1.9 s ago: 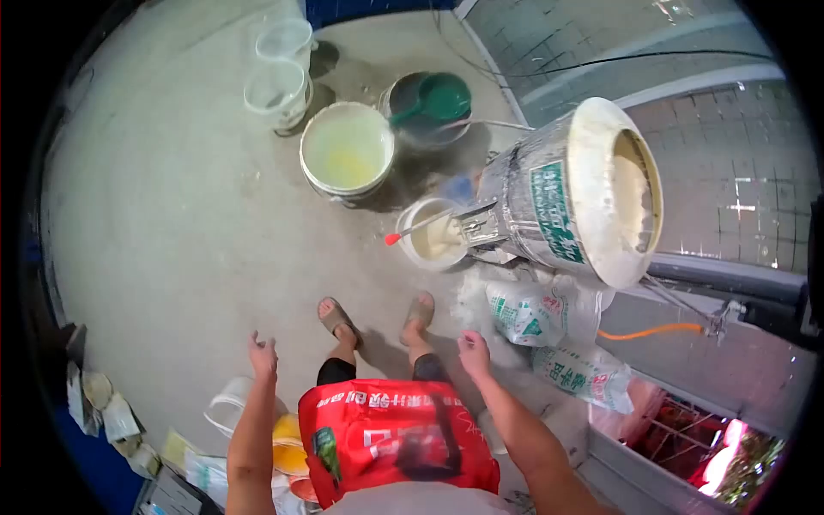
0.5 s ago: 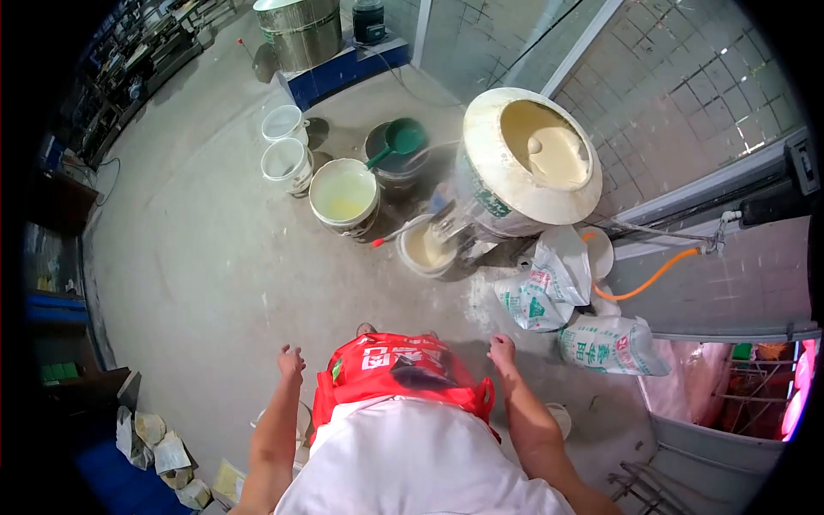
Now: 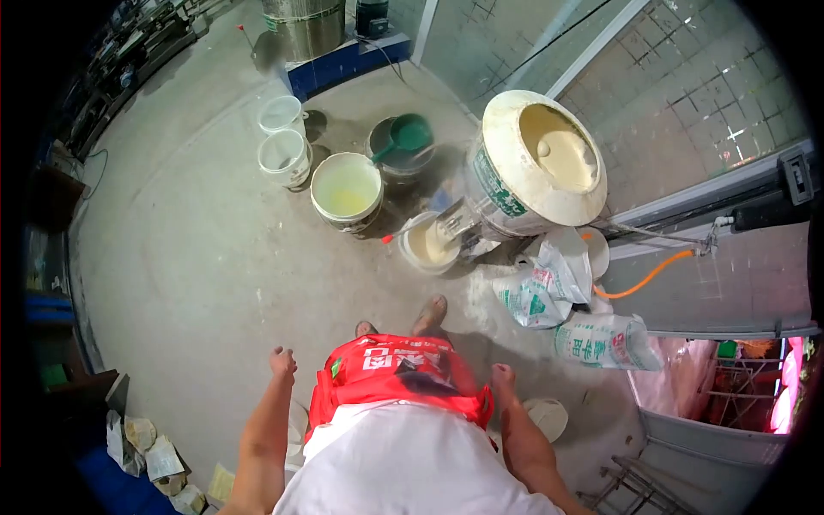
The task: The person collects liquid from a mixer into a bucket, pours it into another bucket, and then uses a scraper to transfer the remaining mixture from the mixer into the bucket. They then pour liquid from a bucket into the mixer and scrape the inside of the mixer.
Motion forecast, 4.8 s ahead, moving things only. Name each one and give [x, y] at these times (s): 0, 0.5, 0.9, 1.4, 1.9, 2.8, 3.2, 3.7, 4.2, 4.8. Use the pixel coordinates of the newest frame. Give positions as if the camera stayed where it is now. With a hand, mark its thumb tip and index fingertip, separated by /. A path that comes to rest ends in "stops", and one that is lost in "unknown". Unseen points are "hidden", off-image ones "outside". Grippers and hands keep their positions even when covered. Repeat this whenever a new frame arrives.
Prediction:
right hand: [494, 365]/[494, 364] [495, 332]/[495, 331] [490, 348]/[489, 348] [486, 341]/[487, 340] stops

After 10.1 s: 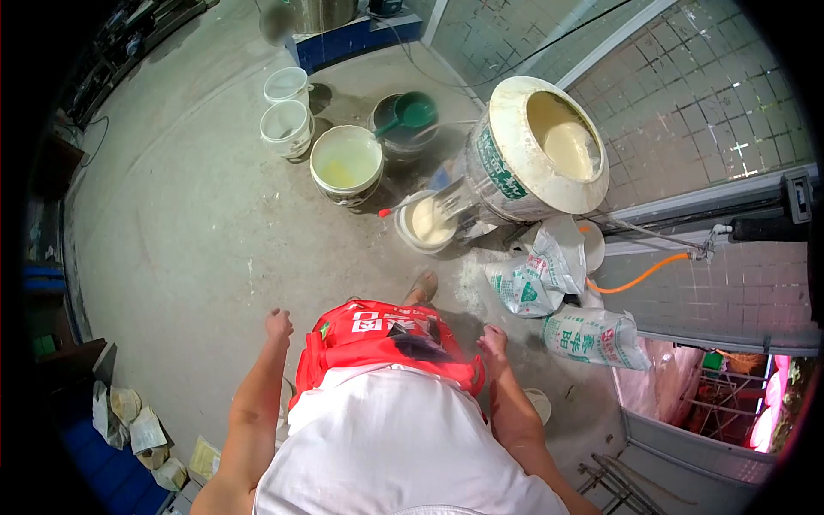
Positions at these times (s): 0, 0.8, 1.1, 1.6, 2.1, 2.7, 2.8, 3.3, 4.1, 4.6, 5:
metal gate lever with red knob: [404, 205] [404, 205] [404, 205] [404, 205] [404, 205] [404, 205] [404, 205] [404, 205] [404, 205] [406, 204] [453, 182]
left hand: [288, 313]/[280, 309] [288, 312]/[279, 308] [288, 312]/[280, 308] [288, 311]/[280, 307] [287, 310]/[279, 306] [288, 310]/[281, 306] [288, 309]/[281, 305] [291, 310]/[283, 305] [332, 342]/[326, 345] [338, 351]/[332, 351] [330, 321]/[324, 321]
right hand: [485, 327]/[486, 325] [485, 326]/[485, 324] [485, 325]/[485, 324] [484, 325]/[485, 323] [484, 324]/[483, 322] [486, 322]/[486, 321] [486, 322]/[486, 321] [489, 321]/[489, 320] [399, 207]/[396, 198] [384, 214]/[382, 211] [445, 171]/[445, 172]

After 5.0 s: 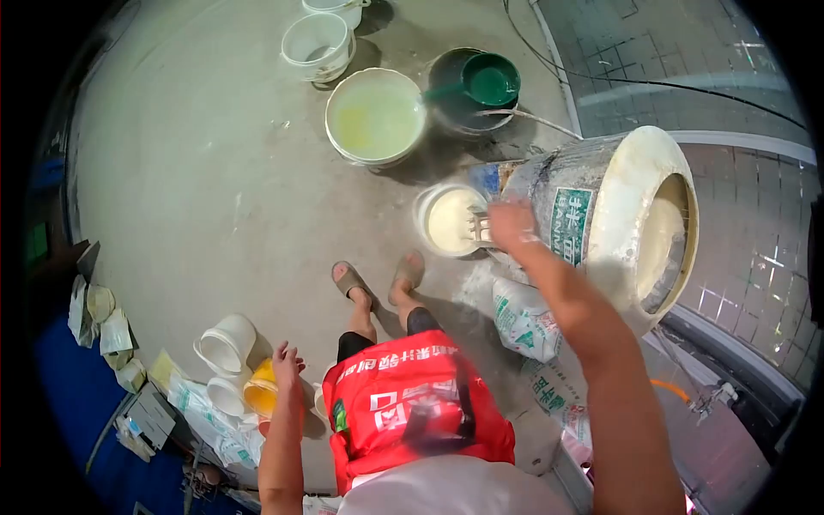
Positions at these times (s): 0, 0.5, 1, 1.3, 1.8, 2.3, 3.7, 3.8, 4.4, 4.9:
yellow plastic scraper: [355, 127] [355, 127] [355, 127] [355, 127] [375, 124] [444, 170] [438, 213] [446, 211] [439, 220] [447, 214]
left hand: [293, 351]/[287, 344] [288, 386]/[283, 382] [227, 278]/[224, 275] [212, 216]/[210, 214] [220, 190]/[218, 188] [238, 151]/[240, 146] [301, 141]/[311, 133] [299, 139]/[308, 132] [306, 135]/[313, 128] [308, 137]/[315, 130]
right hand: [498, 219]/[498, 217] [494, 213]/[494, 207] [363, 139]/[368, 139] [356, 126]/[357, 128] [369, 124]/[372, 127] [445, 181]/[446, 187] [446, 223]/[444, 222] [459, 228]/[457, 224] [460, 234]/[452, 233] [457, 230]/[454, 232]

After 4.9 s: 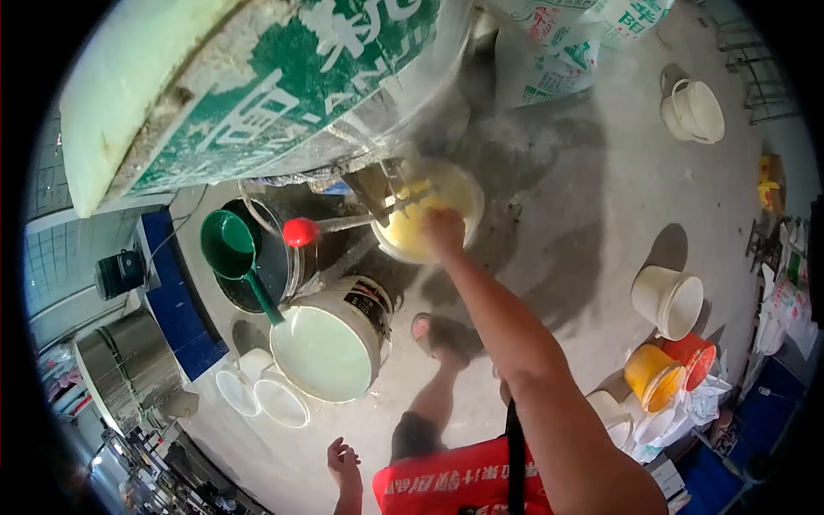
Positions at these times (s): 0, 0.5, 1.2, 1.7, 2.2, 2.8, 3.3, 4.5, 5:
white plastic bucket of batter: [431, 209] [431, 209] [431, 209] [431, 209] [431, 209] [438, 211] [433, 203] [651, 181] [687, 130]
yellow plastic scraper: [417, 223] [421, 227] [382, 307] [330, 344] stops
left hand: [350, 452]/[344, 441] [350, 451]/[343, 441] [359, 461]/[353, 451] [369, 471]/[362, 457] [350, 455]/[343, 445] [332, 440]/[327, 428] [307, 451]/[304, 440] [483, 427]/[466, 414] [567, 237]/[549, 236]
right hand: [428, 221]/[433, 222] [437, 225]/[428, 227] [388, 315]/[388, 328] [452, 335]/[459, 318] [483, 213]/[499, 203] [482, 212]/[492, 206] [447, 197]/[440, 214] [675, 167]/[675, 173] [713, 115]/[715, 123]

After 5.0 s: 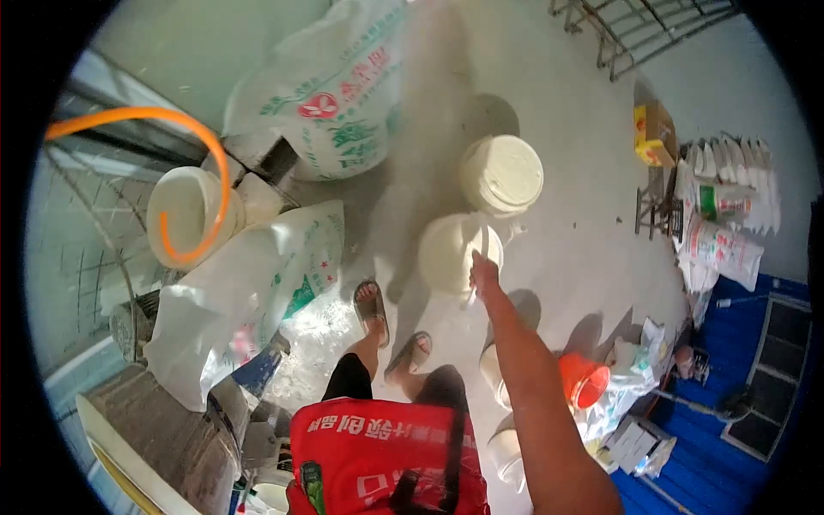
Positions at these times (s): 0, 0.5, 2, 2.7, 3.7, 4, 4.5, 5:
empty white plastic bucket: [494, 373] [494, 373] [516, 380] [502, 373] [296, 408] [300, 399] [285, 408] [286, 406]
left hand: [320, 479]/[316, 475] [300, 460]/[297, 454] outside outside outside outside outside outside
right hand: [475, 252]/[476, 265] [448, 256]/[449, 251] [541, 371]/[541, 355] [533, 374]/[539, 363] [312, 425]/[316, 415] [314, 409]/[311, 401] [295, 421]/[294, 410] [292, 417]/[291, 406]

